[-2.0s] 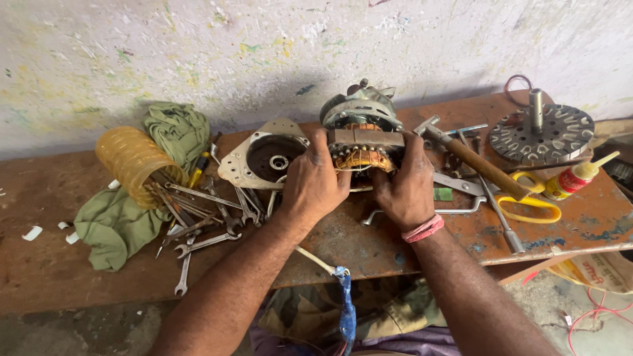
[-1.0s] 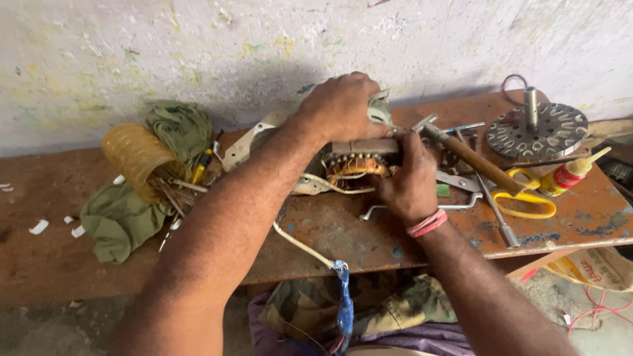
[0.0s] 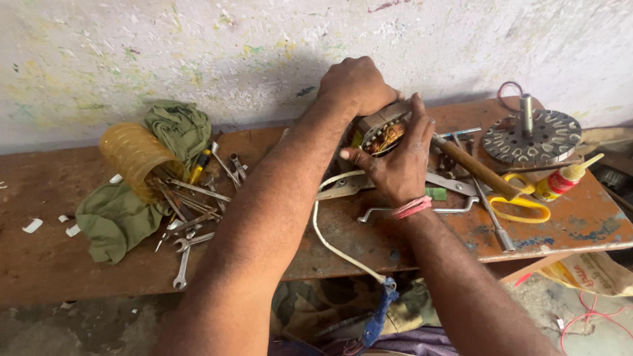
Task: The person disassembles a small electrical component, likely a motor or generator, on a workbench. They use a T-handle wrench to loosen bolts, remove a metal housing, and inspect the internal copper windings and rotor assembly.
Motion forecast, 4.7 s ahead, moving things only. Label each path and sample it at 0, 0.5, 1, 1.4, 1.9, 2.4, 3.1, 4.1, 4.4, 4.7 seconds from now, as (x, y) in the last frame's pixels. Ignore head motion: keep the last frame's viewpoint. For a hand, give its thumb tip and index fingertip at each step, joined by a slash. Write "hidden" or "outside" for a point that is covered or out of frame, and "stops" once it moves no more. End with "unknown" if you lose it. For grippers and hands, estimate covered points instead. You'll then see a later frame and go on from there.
left hand: (399, 96)/(366, 93) (402, 95)/(369, 93) (405, 98)/(367, 92) (407, 100)/(368, 91) (406, 103)/(366, 96) (403, 95)/(365, 87) (381, 61)/(361, 75) (376, 65)/(358, 77) (374, 69)/(359, 78) (376, 72)/(359, 77)
right hand: (340, 155)/(416, 93) (352, 154)/(407, 96) (352, 152)/(410, 104) (352, 154)/(411, 107) (349, 151)/(408, 105) (402, 137)/(428, 94) (387, 115)/(368, 90) (388, 151)/(386, 134) (392, 149)/(384, 131) (397, 138)/(397, 102)

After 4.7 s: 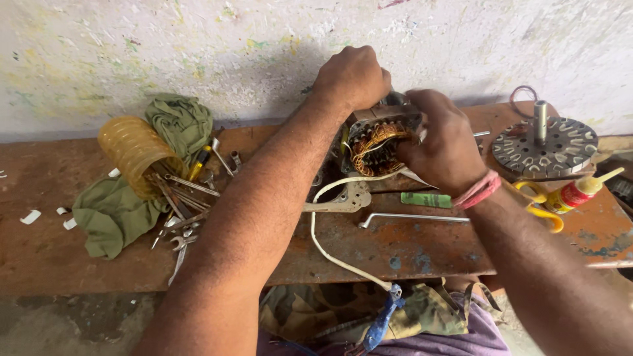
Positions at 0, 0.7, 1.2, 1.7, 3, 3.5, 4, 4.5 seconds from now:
electric motor with copper windings: (382, 130) (370, 130) (383, 125) (384, 127) (370, 131) (380, 127) (382, 129) (369, 129)
left hand: (384, 75)/(366, 79) (382, 88)/(367, 83) (380, 69)/(366, 75) (379, 72)/(363, 70) (383, 78)/(367, 74) (413, 97)/(365, 79) (409, 100)/(365, 80) (407, 71)/(364, 84)
right hand: (403, 142)/(404, 105) (391, 128)/(382, 107) (389, 154)/(392, 145) (388, 156)/(382, 152) (389, 125)/(371, 96) (389, 156)/(386, 140) (387, 159)/(379, 145) (395, 131)/(389, 106)

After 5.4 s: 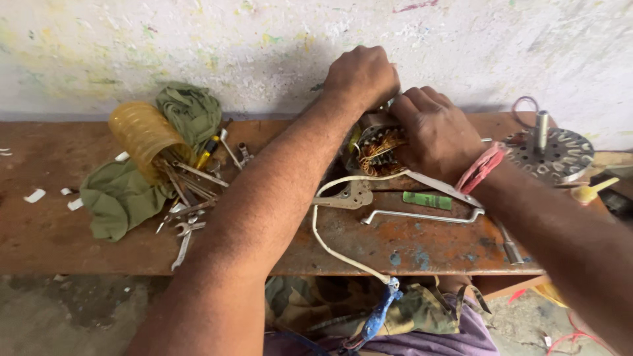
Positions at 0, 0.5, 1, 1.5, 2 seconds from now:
electric motor with copper windings: (380, 134) (390, 133) (387, 135) (380, 129) (396, 124)
right hand: (400, 133)/(392, 112) (391, 160)/(394, 146) (409, 161)/(415, 128) (368, 152)/(355, 132) (351, 170)/(339, 155)

